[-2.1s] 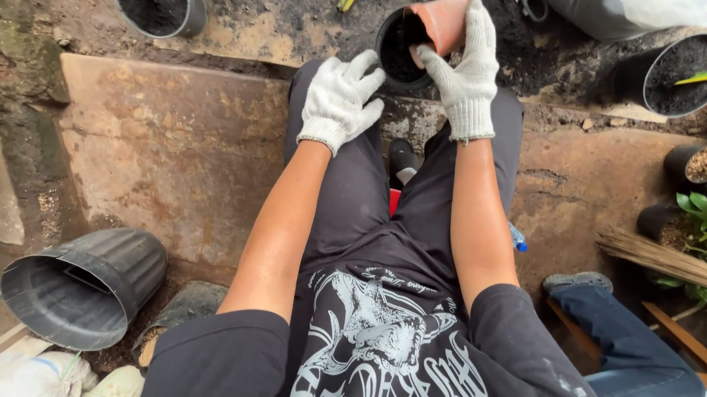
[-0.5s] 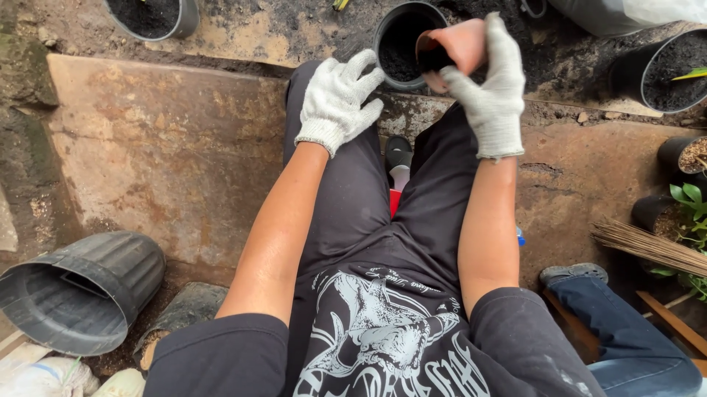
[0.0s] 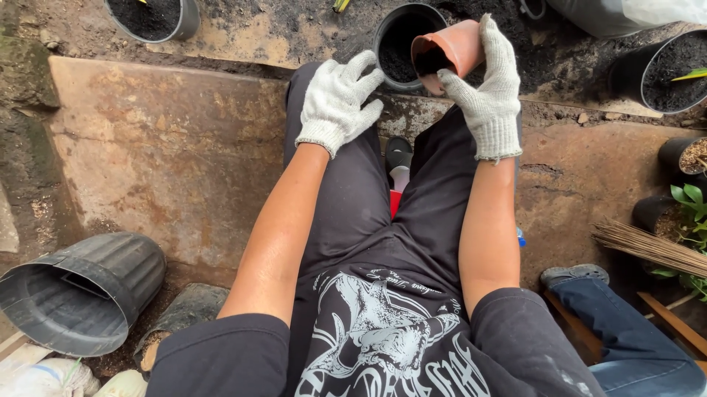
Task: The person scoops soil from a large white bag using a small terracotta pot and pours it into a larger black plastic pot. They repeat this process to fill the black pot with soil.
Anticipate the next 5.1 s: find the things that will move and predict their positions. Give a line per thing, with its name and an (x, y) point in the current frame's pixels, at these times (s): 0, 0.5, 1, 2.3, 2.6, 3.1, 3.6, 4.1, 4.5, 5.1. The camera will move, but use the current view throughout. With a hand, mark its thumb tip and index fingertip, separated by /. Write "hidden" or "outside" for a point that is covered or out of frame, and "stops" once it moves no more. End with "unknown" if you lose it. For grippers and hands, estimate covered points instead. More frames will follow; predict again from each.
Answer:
small terracotta-colored pot: (446, 53) (458, 48) (464, 44) (464, 46) (446, 47) (463, 36) (479, 38) (469, 30) (463, 23) (449, 28)
right hand: (442, 77)/(484, 22) (450, 70)/(496, 18) (455, 63)/(507, 19) (456, 69)/(508, 20) (440, 71)/(491, 18) (450, 57)/(514, 12) (459, 60)/(528, 16) (448, 56)/(518, 12) (440, 51)/(511, 11) (438, 58)/(493, 8)

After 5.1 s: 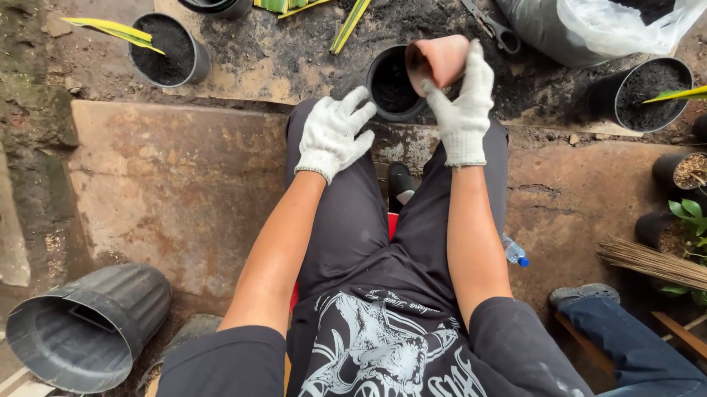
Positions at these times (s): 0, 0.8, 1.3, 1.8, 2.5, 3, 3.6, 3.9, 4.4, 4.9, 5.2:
small terracotta-colored pot: (436, 63) (440, 74) (432, 86) (412, 143) (411, 153) (417, 150) (456, 95) (438, 78) (411, 81) (405, 82) (400, 85)
left hand: (365, 134)/(368, 108) (365, 134)/(370, 109) (367, 142)/(371, 102) (421, 182)/(406, 119) (412, 176)/(408, 128) (409, 175)/(400, 127) (400, 139)/(389, 104) (407, 143)/(397, 103) (407, 147)/(393, 108) (395, 137)/(391, 113) (392, 138)/(384, 110)
right hand: (428, 89)/(475, 45) (433, 89)/(481, 51) (455, 100)/(471, 69) (424, 134)/(426, 116) (400, 159)/(420, 110) (400, 169)/(428, 109) (427, 112)/(491, 73) (421, 98)/(463, 57) (398, 106)/(417, 74) (396, 106)/(420, 60) (389, 106)/(422, 60)

